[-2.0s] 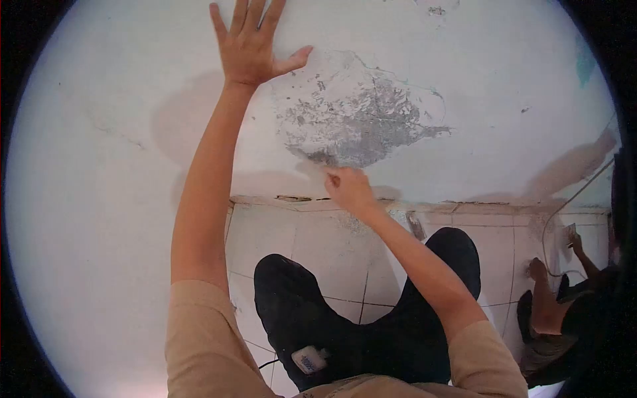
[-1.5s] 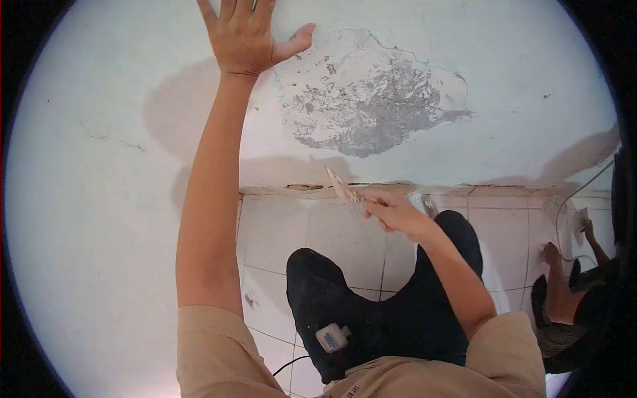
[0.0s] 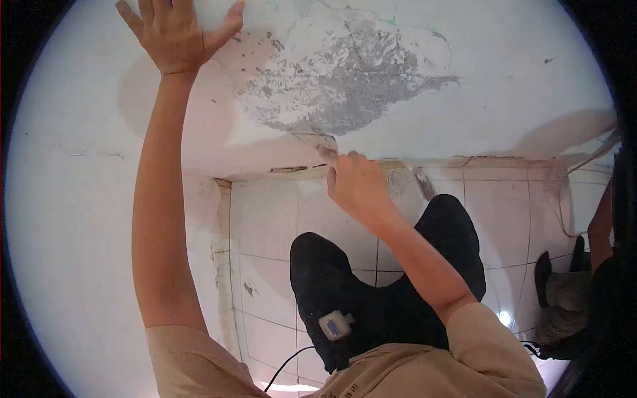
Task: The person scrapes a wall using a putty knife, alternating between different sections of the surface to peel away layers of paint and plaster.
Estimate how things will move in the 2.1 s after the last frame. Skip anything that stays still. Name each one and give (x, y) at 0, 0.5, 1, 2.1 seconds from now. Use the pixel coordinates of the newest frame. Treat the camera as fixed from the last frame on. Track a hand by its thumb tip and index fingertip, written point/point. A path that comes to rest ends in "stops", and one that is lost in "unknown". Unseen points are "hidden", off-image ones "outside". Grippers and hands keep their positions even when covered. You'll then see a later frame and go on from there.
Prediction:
right hand: (336, 168)/(328, 154) (336, 173)/(324, 157) (333, 178)/(330, 170) (347, 180)/(339, 163)

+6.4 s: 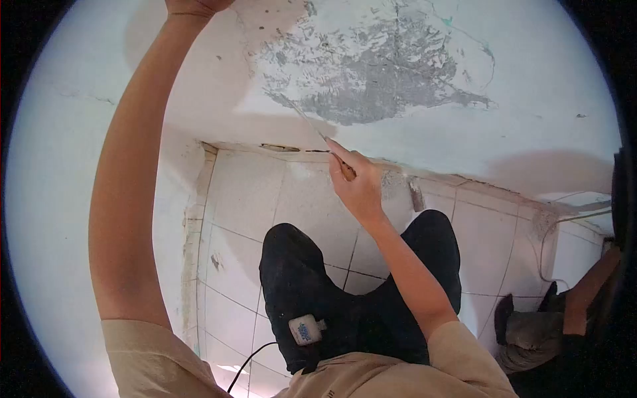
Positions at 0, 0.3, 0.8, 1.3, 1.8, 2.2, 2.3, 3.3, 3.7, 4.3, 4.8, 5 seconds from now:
putty knife with wooden handle: (326, 140) (326, 132) (299, 126) (321, 185) (310, 148) (359, 112) (351, 121) (324, 129) (327, 130) stops
right hand: (334, 160)/(331, 139) (335, 153)/(334, 134) (303, 143)/(300, 128) (326, 198)/(317, 192) (333, 173)/(329, 150) (350, 136)/(353, 118) (347, 139)/(348, 122) (324, 155)/(323, 124) (332, 152)/(328, 128) (335, 150)/(333, 126) (341, 148)/(336, 125) (336, 154)/(332, 129)

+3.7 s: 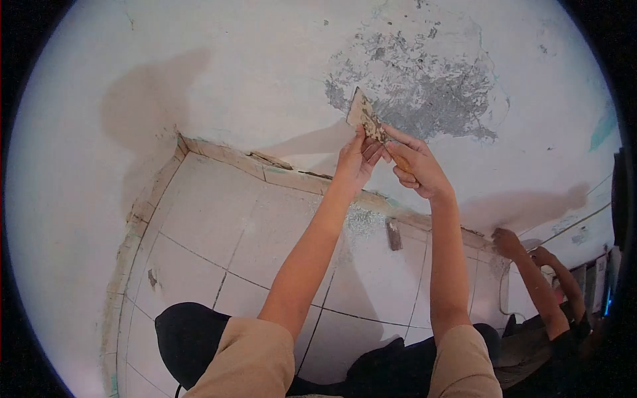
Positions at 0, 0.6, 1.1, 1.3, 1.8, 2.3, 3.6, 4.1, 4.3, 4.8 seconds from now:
putty knife with wooden handle: (375, 132) (376, 134) (377, 135) (375, 136) (374, 131) (383, 132) (373, 127) (373, 132) (370, 133) (349, 125)
left hand: (358, 126)/(372, 131) (359, 125)/(372, 129) (357, 124)/(368, 127) (357, 126)/(370, 129) (353, 122)/(366, 124) (359, 123)/(374, 124) (353, 118)/(366, 122) (352, 118)/(364, 123) (351, 117)/(363, 122) (330, 105)/(346, 112)
right hand: (391, 146)/(381, 129) (388, 148)/(382, 130) (392, 148)/(384, 131) (390, 151)/(382, 132) (387, 141)/(380, 126) (395, 143)/(386, 129) (384, 141)/(380, 125) (385, 147)/(378, 129) (382, 147)/(375, 130) (359, 137)/(355, 117)

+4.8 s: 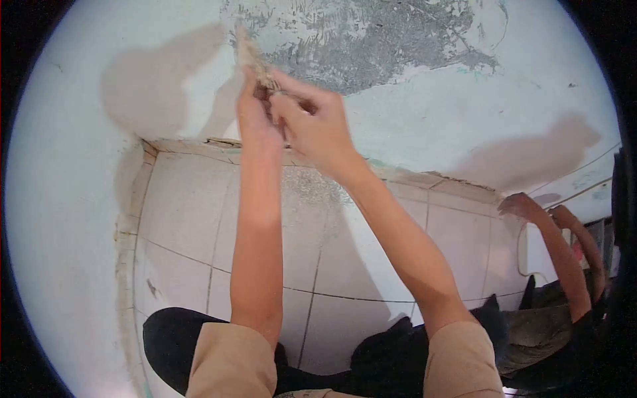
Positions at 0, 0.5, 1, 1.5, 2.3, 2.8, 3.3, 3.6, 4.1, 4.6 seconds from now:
putty knife with wooden handle: (267, 86) (301, 92) (298, 89) (299, 90) (296, 82) (295, 78) (296, 79) (291, 81) stops
left hand: (242, 68)/(265, 69) (269, 89)/(294, 86) (289, 97)/(321, 85) (282, 94)/(313, 87) (282, 89)/(307, 80) (286, 90)/(310, 83) (285, 90)/(311, 83) (282, 94)/(312, 87) (279, 91)/(304, 83) (274, 91)/(302, 86)
right hand: (275, 99)/(268, 73) (294, 99)/(304, 87) (297, 100)/(313, 93) (295, 95)/(312, 92) (292, 89)/(311, 90) (296, 90)/(315, 89) (296, 92)/(314, 90) (293, 89)/(309, 92) (288, 94)/(305, 94) (286, 93)/(301, 96)

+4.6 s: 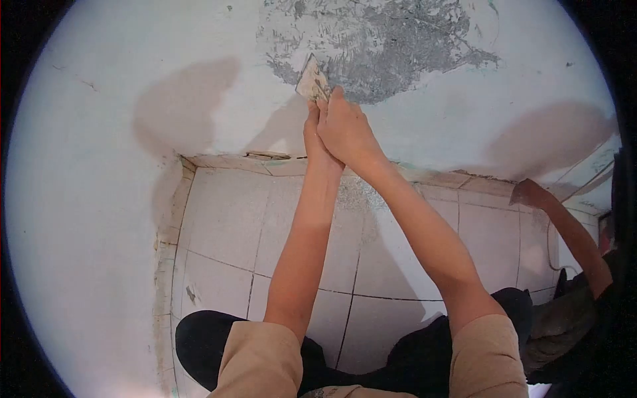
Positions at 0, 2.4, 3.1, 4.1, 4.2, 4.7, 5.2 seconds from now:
putty knife with wooden handle: (320, 96) (310, 93) (308, 95) (309, 96) (309, 95) (307, 89) (322, 95)
right hand: (321, 105)/(334, 107) (311, 106)/(324, 105) (310, 108)/(322, 108) (309, 104)/(322, 101) (309, 104)/(322, 102) (310, 98)/(321, 101) (315, 79)/(320, 92)

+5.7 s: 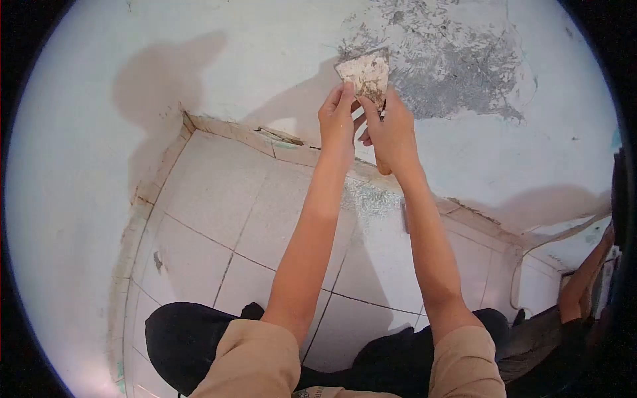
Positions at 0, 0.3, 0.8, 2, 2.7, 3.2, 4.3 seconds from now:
left hand: (348, 81)/(355, 83) (347, 92)/(359, 94) (350, 85)/(370, 87) (354, 83)/(372, 86) (350, 85)/(368, 88) (351, 83)/(371, 84) (347, 86)/(362, 91)
right hand: (365, 99)/(374, 103) (364, 105)/(369, 112) (368, 90)/(374, 95) (370, 85)/(377, 87) (367, 90)/(374, 89) (367, 90)/(375, 86) (360, 92)/(367, 96)

